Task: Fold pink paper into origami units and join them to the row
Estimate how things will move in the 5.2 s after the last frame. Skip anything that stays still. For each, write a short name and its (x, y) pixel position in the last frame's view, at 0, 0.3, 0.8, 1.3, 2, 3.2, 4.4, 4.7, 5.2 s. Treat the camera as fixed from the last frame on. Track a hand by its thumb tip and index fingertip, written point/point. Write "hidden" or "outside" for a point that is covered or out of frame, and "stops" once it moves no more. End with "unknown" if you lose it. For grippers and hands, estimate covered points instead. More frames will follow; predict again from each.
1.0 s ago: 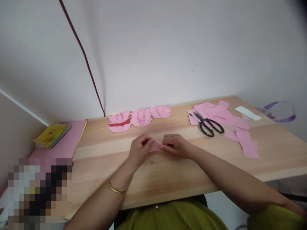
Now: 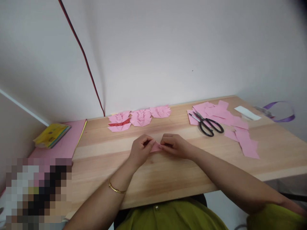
small folded pink paper: (156, 148) (156, 147) (156, 147) (156, 147) (156, 148) (155, 145) (162, 144) (162, 143) (161, 149)
left hand: (154, 141)/(154, 145) (154, 141)/(154, 145) (154, 141)/(155, 145) (155, 142)/(155, 145) (155, 142)/(156, 145) (153, 139)/(153, 142) (157, 144)/(157, 147) (155, 142)/(155, 146) (157, 146)/(161, 147)
right hand: (161, 147)/(166, 150) (161, 146)/(166, 149) (161, 144)/(165, 148) (161, 145)/(165, 148) (161, 145)/(164, 148) (161, 144)/(167, 148) (165, 139)/(169, 143) (165, 137)/(169, 141) (161, 144)/(164, 147)

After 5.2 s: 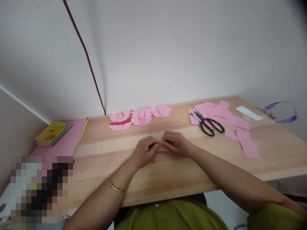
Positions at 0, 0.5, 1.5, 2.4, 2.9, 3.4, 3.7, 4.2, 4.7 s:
small folded pink paper: (162, 148) (161, 147) (162, 144) (162, 142) (162, 142) (162, 142) (162, 143) (161, 141) (161, 140)
left hand: (158, 145)/(162, 147) (156, 147)/(160, 148) (154, 145)/(156, 146) (154, 144)/(156, 146) (154, 145)/(157, 147) (153, 144)/(158, 146) (153, 145)/(158, 146) (152, 143)/(157, 144) (154, 141)/(156, 144)
right hand: (162, 143)/(165, 146) (162, 143)/(166, 147) (165, 138)/(169, 142) (165, 138)/(168, 142) (165, 137)/(168, 141) (165, 137)/(168, 141) (165, 138)/(168, 142) (166, 137)/(169, 141) (166, 136)/(169, 140)

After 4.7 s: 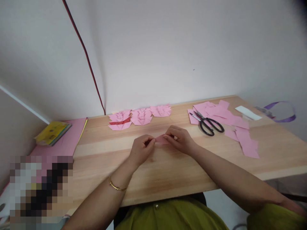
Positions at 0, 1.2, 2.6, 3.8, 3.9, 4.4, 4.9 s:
small folded pink paper: (161, 140) (161, 146) (160, 142) (157, 143) (157, 143) (161, 145) (162, 148)
left hand: (154, 141)/(155, 143) (158, 145)/(158, 149) (157, 142)/(158, 143) (153, 139)/(153, 141) (153, 140)/(154, 142) (158, 144)/(157, 147) (159, 145)/(158, 148)
right hand: (166, 136)/(168, 140) (162, 144)/(163, 146) (164, 140)/(167, 143) (164, 138)/(167, 141) (165, 137)/(168, 139) (166, 134)/(167, 136) (163, 141)/(165, 143)

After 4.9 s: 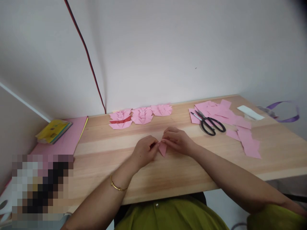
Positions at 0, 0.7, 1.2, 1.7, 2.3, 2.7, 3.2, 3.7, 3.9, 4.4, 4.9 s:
small folded pink paper: (163, 148) (161, 147) (160, 147) (160, 148) (160, 148) (161, 144) (164, 147) (165, 147) (164, 145) (164, 142) (158, 139)
right hand: (164, 140)/(166, 142) (164, 139)/(167, 141) (164, 140)/(167, 143) (163, 141)/(166, 144) (163, 141)/(166, 145) (165, 136)/(167, 139) (164, 138)/(168, 140) (166, 135)/(170, 142) (167, 134)/(170, 138) (168, 133)/(170, 141) (165, 137)/(167, 139)

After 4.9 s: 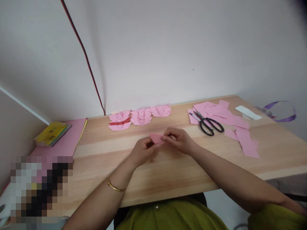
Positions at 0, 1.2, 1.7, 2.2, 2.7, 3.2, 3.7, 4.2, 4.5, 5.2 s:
small folded pink paper: (157, 140) (156, 143) (157, 143) (157, 146) (158, 148) (159, 147) (159, 148) (159, 148) (161, 148) (162, 147)
left hand: (161, 145)/(161, 144) (152, 138)/(153, 137) (151, 138)/(153, 138) (152, 141)/(154, 141) (154, 143)/(155, 144) (154, 143)/(155, 145) (154, 143)/(156, 145) (154, 143)/(156, 145) (160, 147)/(161, 148) (163, 157)/(164, 153)
right hand: (164, 138)/(166, 140) (163, 140)/(159, 138) (163, 140)/(160, 140) (162, 142)/(160, 141) (162, 143)/(160, 143) (162, 141)/(161, 142) (162, 142)/(160, 142) (162, 144)/(161, 144) stops

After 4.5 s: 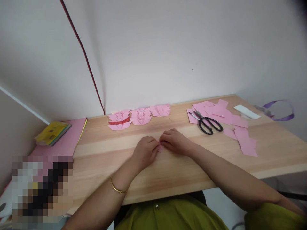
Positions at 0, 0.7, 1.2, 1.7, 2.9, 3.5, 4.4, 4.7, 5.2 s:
small folded pink paper: (160, 148) (162, 146) (162, 146) (162, 146) (162, 145) (162, 146) (162, 144) (162, 142) (163, 142)
left hand: (159, 146)/(161, 147) (163, 156)/(164, 152) stops
right hand: (161, 143)/(161, 143) (161, 143)/(161, 144) (162, 143)/(161, 144) (162, 143)/(161, 143) (162, 143)/(162, 143) (162, 143)/(162, 144) (163, 142)/(162, 143) (166, 137)/(166, 137) (170, 137)/(170, 134)

